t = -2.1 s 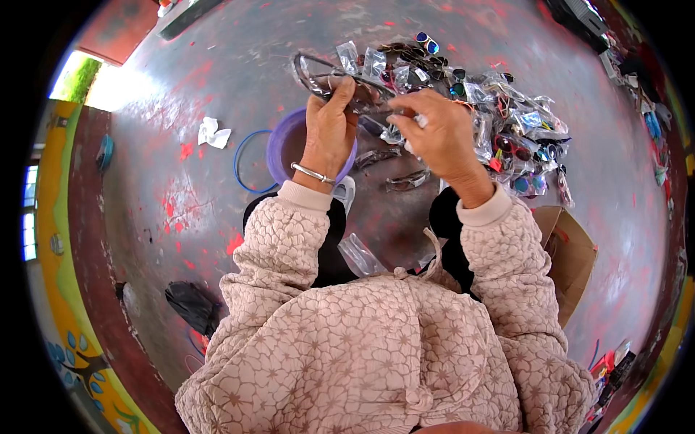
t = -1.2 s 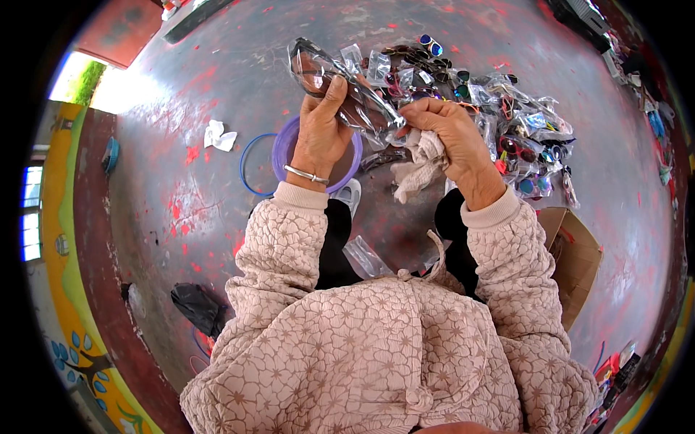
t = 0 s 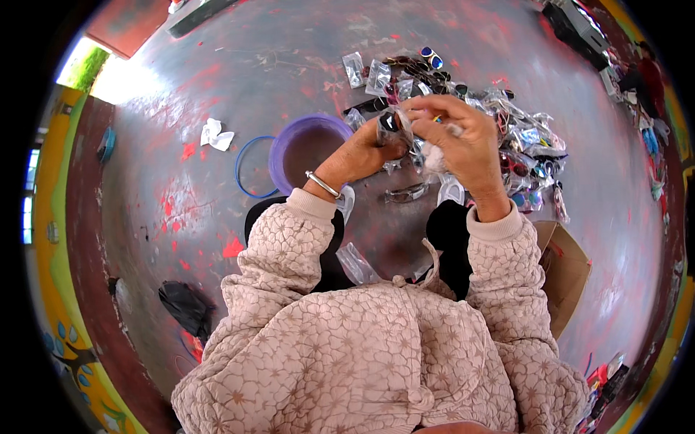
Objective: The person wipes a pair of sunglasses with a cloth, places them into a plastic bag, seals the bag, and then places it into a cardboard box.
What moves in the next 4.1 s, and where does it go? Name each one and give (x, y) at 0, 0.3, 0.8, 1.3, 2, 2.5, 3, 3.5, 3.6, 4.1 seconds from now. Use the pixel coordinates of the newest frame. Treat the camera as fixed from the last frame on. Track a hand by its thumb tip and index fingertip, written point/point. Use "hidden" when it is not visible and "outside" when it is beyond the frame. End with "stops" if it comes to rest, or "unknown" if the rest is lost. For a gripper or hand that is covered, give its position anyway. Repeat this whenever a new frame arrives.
brown-lens sunglasses with tag: (392, 128) (398, 149) (397, 143) (397, 138) (400, 142) (402, 132) (391, 144) (393, 155) (392, 154) (383, 153)
off-white wiping cloth: (437, 150) (437, 148) (438, 149) (435, 164) (424, 173) (428, 153) (460, 147) (445, 150) (443, 152) (432, 174)
crinkled clear plastic sleeve: (395, 132) (400, 150) (400, 136) (400, 131) (401, 136) (408, 124) (394, 139) (395, 150) (394, 149) (387, 149)
left hand: (402, 152)/(417, 114) (406, 154)/(420, 140) (387, 123)/(406, 124) (391, 117)/(396, 134) (397, 134)/(387, 134) (396, 133)/(387, 133) (389, 122)/(399, 123) (395, 131)/(410, 142) (396, 131)/(407, 140) (388, 134)/(395, 141)
right hand: (417, 118)/(417, 113) (424, 116)/(425, 115) (427, 118)/(428, 116) (420, 129)/(420, 130) (420, 133)/(411, 128) (423, 120)/(428, 123) (448, 108)/(444, 106) (428, 119)/(429, 117) (428, 118)/(429, 117) (416, 142)/(416, 140)

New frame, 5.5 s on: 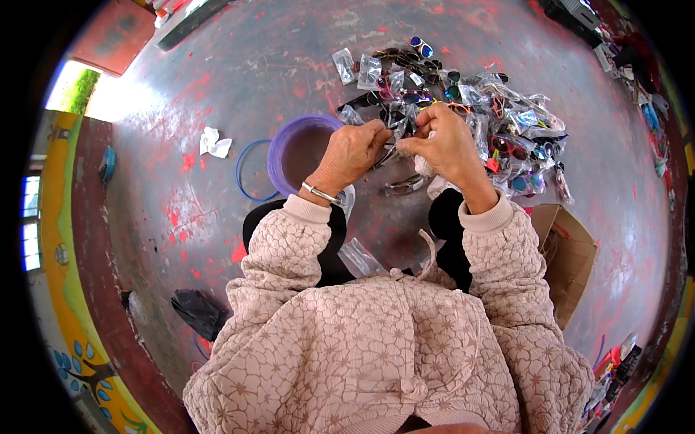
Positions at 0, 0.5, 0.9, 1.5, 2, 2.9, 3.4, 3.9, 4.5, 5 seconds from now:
brown-lens sunglasses with tag: (389, 139) (375, 159) (390, 140) (400, 131) (404, 108) (490, 57) (450, 87) (408, 127) (402, 119) (402, 155)
off-white wiping cloth: (427, 168) (424, 161) (433, 165) (443, 158) (450, 144) (503, 128) (488, 143) (460, 155) (467, 157) (466, 93)
crinkled clear plastic sleeve: (394, 135) (387, 151) (395, 139) (390, 138) (382, 112) (369, 107) (414, 260) stops
left hand: (386, 134)/(378, 137) (393, 136)/(386, 139) (390, 130)/(383, 131) (375, 125)/(373, 123) (342, 100)/(347, 102) (315, 106)/(316, 101) (390, 173)/(394, 147) (385, 143)/(401, 91) (395, 144)/(402, 133) (408, 153)/(416, 150)
right hand: (406, 142)/(420, 131) (405, 121)/(404, 123) (408, 132)/(405, 125) (425, 117)/(423, 120) (443, 108)/(442, 101) (538, 88)/(529, 100) (504, 86)/(504, 100) (447, 109)/(444, 114) (461, 92)/(444, 99) (410, 93)/(418, 89)

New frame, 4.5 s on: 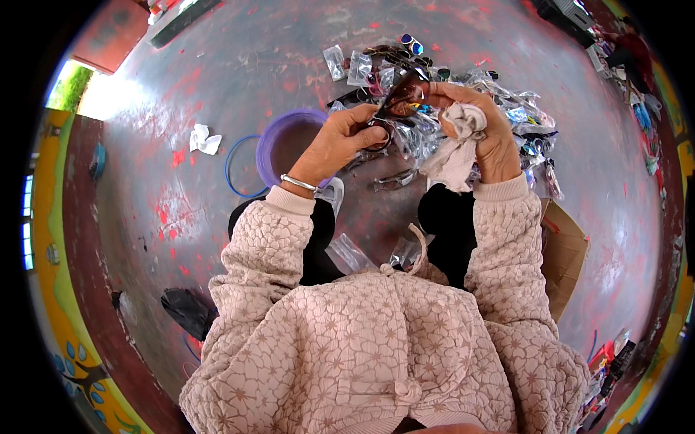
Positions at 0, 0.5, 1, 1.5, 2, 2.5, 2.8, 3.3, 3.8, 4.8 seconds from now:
brown-lens sunglasses with tag: (391, 109) (391, 143) (383, 112) (344, 91) (390, 109) (355, 91) (386, 109) (400, 140) (369, 114) (363, 120)
off-white wiping cloth: (456, 146) (455, 82) (428, 100) (400, 137) (466, 111) (437, 120) (434, 109) (416, 119) (409, 145) (401, 165)
left hand: (383, 133)/(391, 123) (397, 143)/(405, 140) (380, 121)/(393, 125) (343, 96)/(360, 101) (381, 126)/(390, 134) (325, 108)/(333, 115) (359, 102)/(386, 114) (390, 122)/(406, 116) (371, 117)/(382, 105) (374, 116)/(379, 109)
right hand: (450, 82)/(433, 89) (398, 81)/(407, 77) (433, 65)/(441, 75) (387, 108)/(396, 108) (461, 66)/(462, 57) (424, 66)/(410, 64) (438, 49)/(428, 48) (395, 87)/(412, 88) (390, 114)/(401, 120) (372, 134)/(378, 133)

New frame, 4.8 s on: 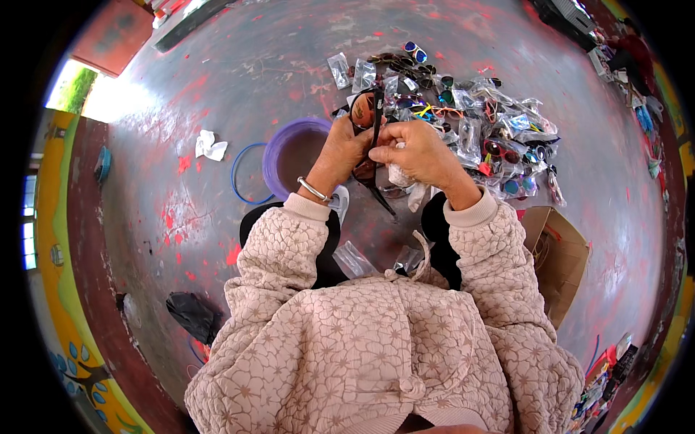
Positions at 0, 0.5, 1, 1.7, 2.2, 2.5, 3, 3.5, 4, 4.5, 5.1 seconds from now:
brown-lens sunglasses with tag: (367, 136) (375, 143) (387, 135) (364, 127) (354, 127) (358, 127) (361, 125) (329, 97) (365, 104) (521, 408) hidden
off-white wiping cloth: (404, 179) (422, 149) (381, 117) (377, 137) (395, 178) (450, 132) (371, 164) (376, 150) (445, 163) (559, 340) outside
left hand: (378, 132)/(382, 124) (390, 143)/(397, 132) (388, 146)/(394, 130) (361, 136)/(377, 116) (345, 107)/(366, 99) (347, 104)/(371, 93) (346, 106)/(362, 97) (318, 95)/(303, 76) (257, 114)/(279, 77) unknown
right hand: (376, 150)/(382, 149) (442, 83)/(416, 84) (389, 117)/(391, 104) (384, 123)/(386, 121) (392, 149)/(384, 147) (459, 85)/(444, 88) (369, 139)/(376, 134) (379, 119)/(383, 106) (484, 125)/(489, 108) (646, 361)/(669, 278) unknown

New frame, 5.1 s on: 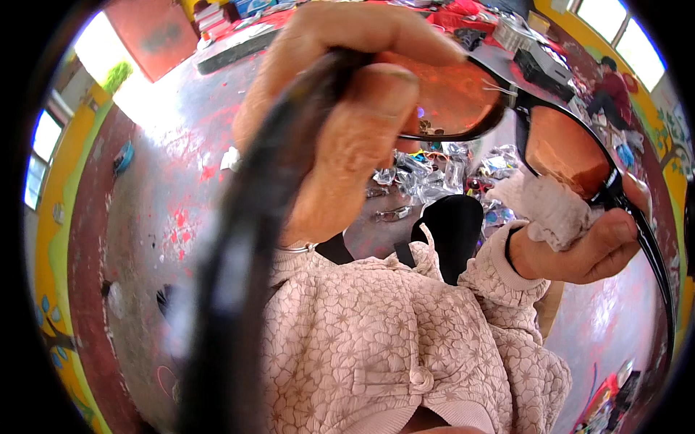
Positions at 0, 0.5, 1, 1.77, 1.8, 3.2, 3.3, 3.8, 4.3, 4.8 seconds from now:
brown-lens sunglasses with tag: (510, 114) (406, 99) (372, 93) (358, 102) (354, 104) (354, 105) (351, 108) (343, 119) (339, 118) (386, 197)
off-white wiping cloth: (548, 208) (456, 137) (399, 113) (375, 125) (371, 128) (374, 144) (372, 145) (356, 163) (380, 141) (415, 150)
left hand: (411, 44)/(415, 17) (351, 64)/(362, 67) (349, 98)/(349, 96) (353, 114)/(356, 108) (352, 114)/(355, 107) (318, 96)/(343, 92) (333, 99)/(346, 96) (347, 105)/(349, 103) (326, 113)/(347, 123) (378, 168)/(394, 181)
right hand: (636, 224)/(621, 164) (465, 87)/(461, 87) (413, 99)/(409, 86) (387, 112)/(382, 105) (383, 115)/(379, 108) (369, 127)/(381, 114) (366, 129)/(379, 115) (352, 143)/(362, 139) (349, 152)/(348, 140) (426, 117)/(427, 111)

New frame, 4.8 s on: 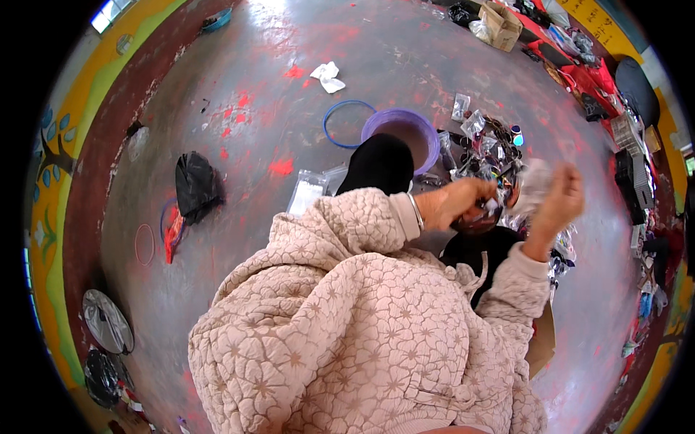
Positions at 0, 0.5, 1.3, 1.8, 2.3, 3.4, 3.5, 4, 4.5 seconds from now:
brown-lens sunglasses with tag: (483, 208) (198, 160) (463, 82) (498, 115) (510, 135) (499, 140) (499, 140) (546, 157) (544, 151)
off-white wiping cloth: (531, 187) (597, 278) (460, 158) (500, 177) (508, 189) (508, 192) (507, 194) (530, 191) (528, 196)
clear zip bag: (336, 178) (336, 178) hidden hidden (340, 184) (331, 181) (328, 176) (312, 169) (334, 102)
left hand: (495, 178)/(499, 199) (195, 153)/(199, 153) (448, 65)/(454, 85) (405, 90)/(418, 89) (345, 200)/(345, 197) (328, 183)/(332, 185) (325, 185)/(329, 181) (311, 168)/(303, 176) (331, 106)/(337, 108)
right hand: (561, 168)/(563, 164) (629, 250)/(622, 238) (473, 109)/(454, 106) (526, 131)/(503, 125) (534, 148)/(511, 142) (522, 148)/(510, 146) (522, 146)/(511, 146) (554, 165)/(548, 162) (552, 167)/(543, 164)

